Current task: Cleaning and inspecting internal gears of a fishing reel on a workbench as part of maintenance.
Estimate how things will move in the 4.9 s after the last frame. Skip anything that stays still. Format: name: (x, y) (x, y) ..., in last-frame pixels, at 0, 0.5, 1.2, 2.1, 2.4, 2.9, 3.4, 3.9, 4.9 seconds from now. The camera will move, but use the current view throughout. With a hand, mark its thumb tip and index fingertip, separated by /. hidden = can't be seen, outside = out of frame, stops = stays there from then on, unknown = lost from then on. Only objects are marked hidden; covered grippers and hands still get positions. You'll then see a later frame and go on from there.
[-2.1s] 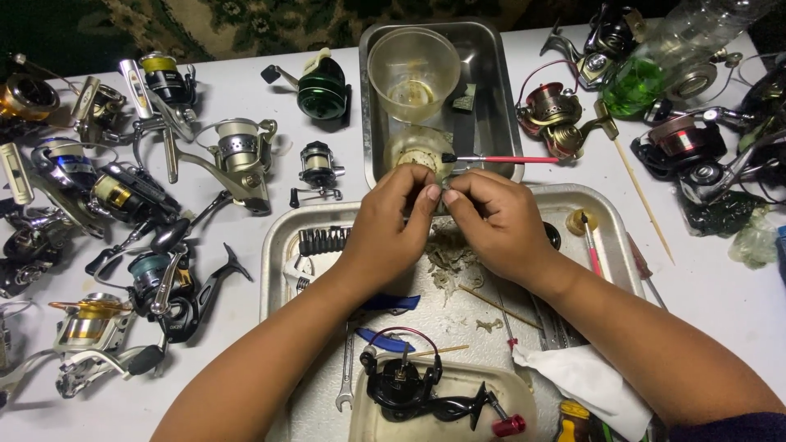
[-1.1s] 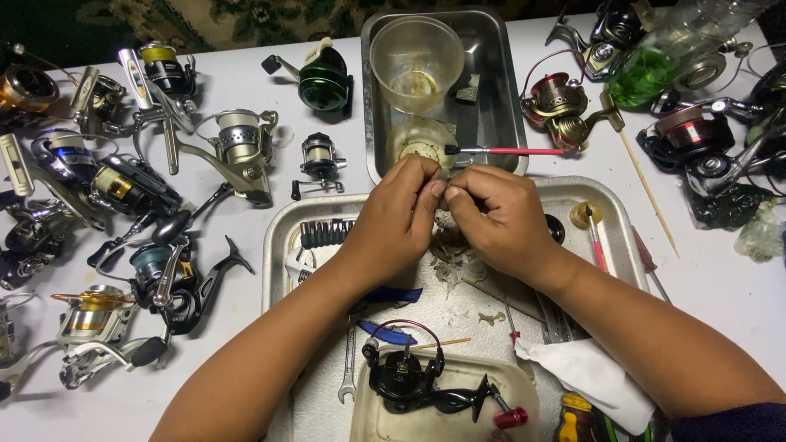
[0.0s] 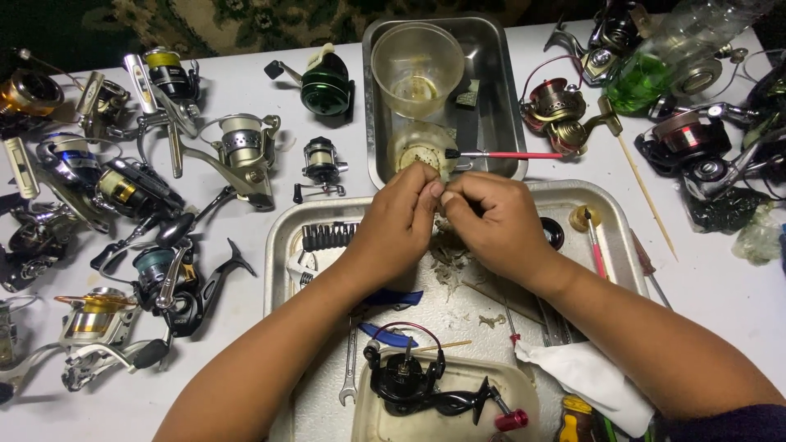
left hand: (436, 185)/(436, 197) (438, 183)/(437, 197) (437, 185)/(437, 203) (440, 188)/(437, 205) (439, 185)/(436, 201) (444, 187)/(435, 202) (441, 188)/(435, 203) (438, 184)/(433, 201) (438, 180)/(435, 171)
right hand: (447, 193)/(446, 214) (449, 190)/(447, 212) (443, 199)/(443, 222) (450, 194)/(452, 216) (446, 199)/(451, 219) (447, 200)/(448, 221) (445, 198)/(450, 219) (448, 189)/(450, 214) (461, 178)/(461, 202)

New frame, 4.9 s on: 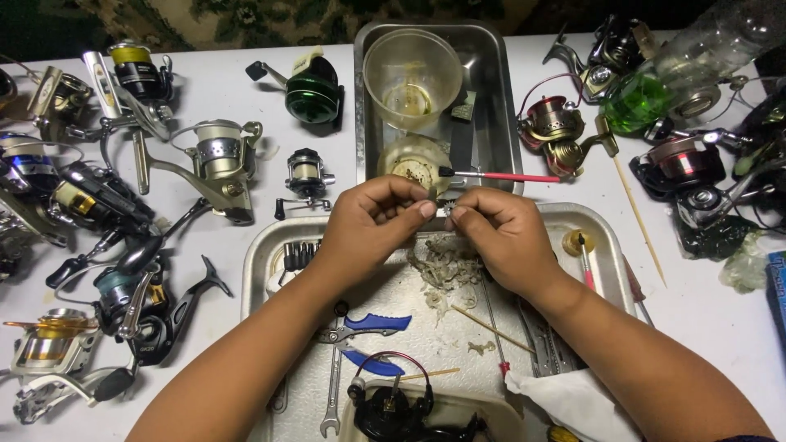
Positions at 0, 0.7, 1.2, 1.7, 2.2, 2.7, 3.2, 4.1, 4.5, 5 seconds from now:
left hand: (430, 208)/(427, 197) (431, 210)/(434, 210) (430, 207)/(431, 208) (434, 202)/(438, 190) (432, 204)/(432, 203) (437, 213)/(436, 218) (433, 214)/(431, 224) (431, 203)/(431, 198) (431, 206)/(433, 194) (438, 211)/(435, 189)
right hand: (454, 207)/(454, 232) (448, 210)/(445, 216) (440, 204)/(440, 202) (452, 207)/(452, 194) (443, 207)/(435, 215) (444, 212)/(447, 233) (442, 218)/(446, 235) (448, 204)/(434, 216) (453, 210)/(448, 209) (447, 204)/(441, 202)

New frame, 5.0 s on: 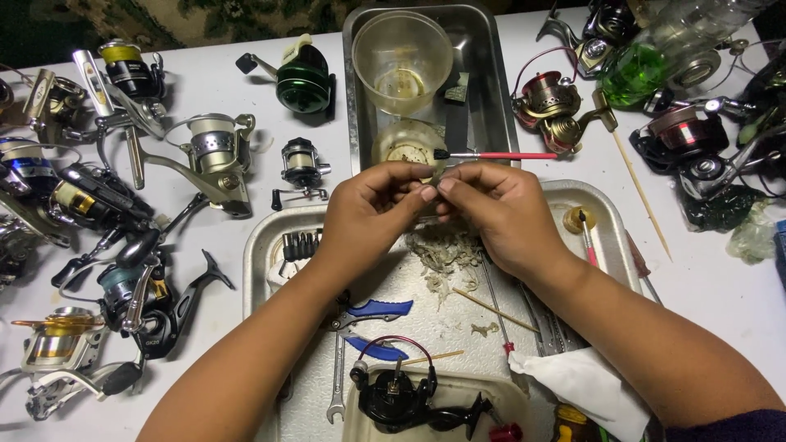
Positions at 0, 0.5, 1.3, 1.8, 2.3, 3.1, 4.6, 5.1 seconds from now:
small gray-green sandpaper piece: (436, 176) (413, 170) (422, 181) (409, 163) (431, 178) stops
left hand: (433, 190)/(429, 169) (412, 176)/(411, 169) (419, 183)/(416, 178) (408, 171)/(410, 174) (427, 195)/(426, 183) (423, 192)/(422, 176) stops

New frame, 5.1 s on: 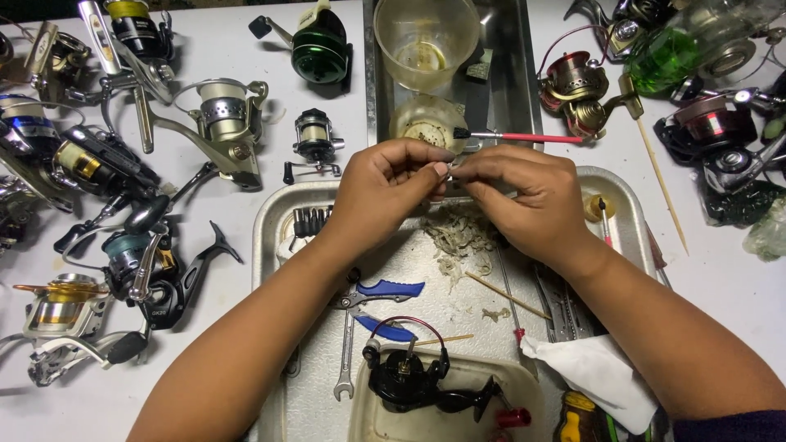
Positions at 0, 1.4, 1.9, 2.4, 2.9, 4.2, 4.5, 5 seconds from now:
small gray-green sandpaper piece: (457, 162) (460, 165) (462, 166) (460, 166) (463, 167) (478, 172) (491, 201) (454, 281)
short wooden stick: (507, 296) (507, 296) (507, 296) (507, 296) (507, 296) (507, 296) (507, 296) (487, 287)
left hand: (440, 171)/(445, 157) (442, 171)/(436, 132) (448, 178)/(440, 136) (445, 175)/(435, 119) (448, 175)/(436, 125) (436, 169)/(437, 117) (445, 167)/(444, 139) (439, 152)/(434, 139)
right hand: (468, 175)/(456, 173) (482, 171)/(470, 166) (479, 163)/(469, 159) (468, 175)/(458, 176) (472, 178)/(462, 180) (487, 172)/(481, 167) (501, 204)/(483, 203) (509, 305)/(520, 300)

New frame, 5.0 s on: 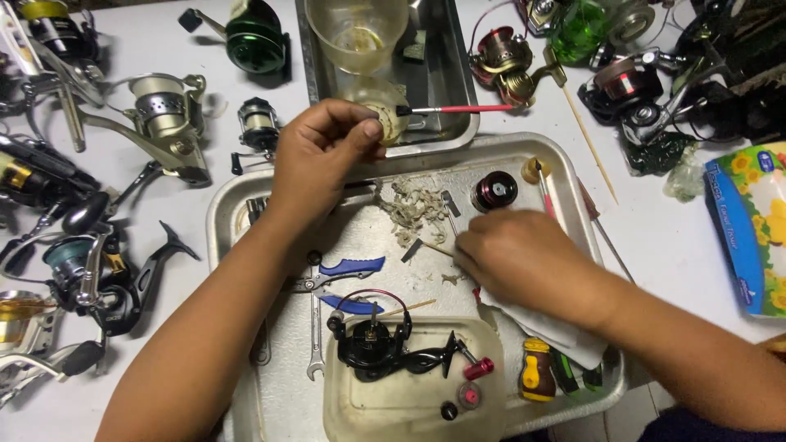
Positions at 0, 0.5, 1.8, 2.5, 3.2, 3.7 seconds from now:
small metal reel part: hidden hidden (387, 132) (402, 141) (401, 148) (399, 147)
short wooden stick: (442, 252) hidden (405, 108) (407, 130) (403, 138) (405, 140)
left hand: (376, 123)/(371, 112) (372, 123)/(375, 105) (380, 138)/(383, 127) (393, 151)/(399, 144) stops
right hand: (464, 266)/(473, 260) (472, 224)/(458, 202) (427, 116)/(407, 110) (414, 132)/(407, 131) (409, 136)/(404, 137) (407, 145)/(405, 143)

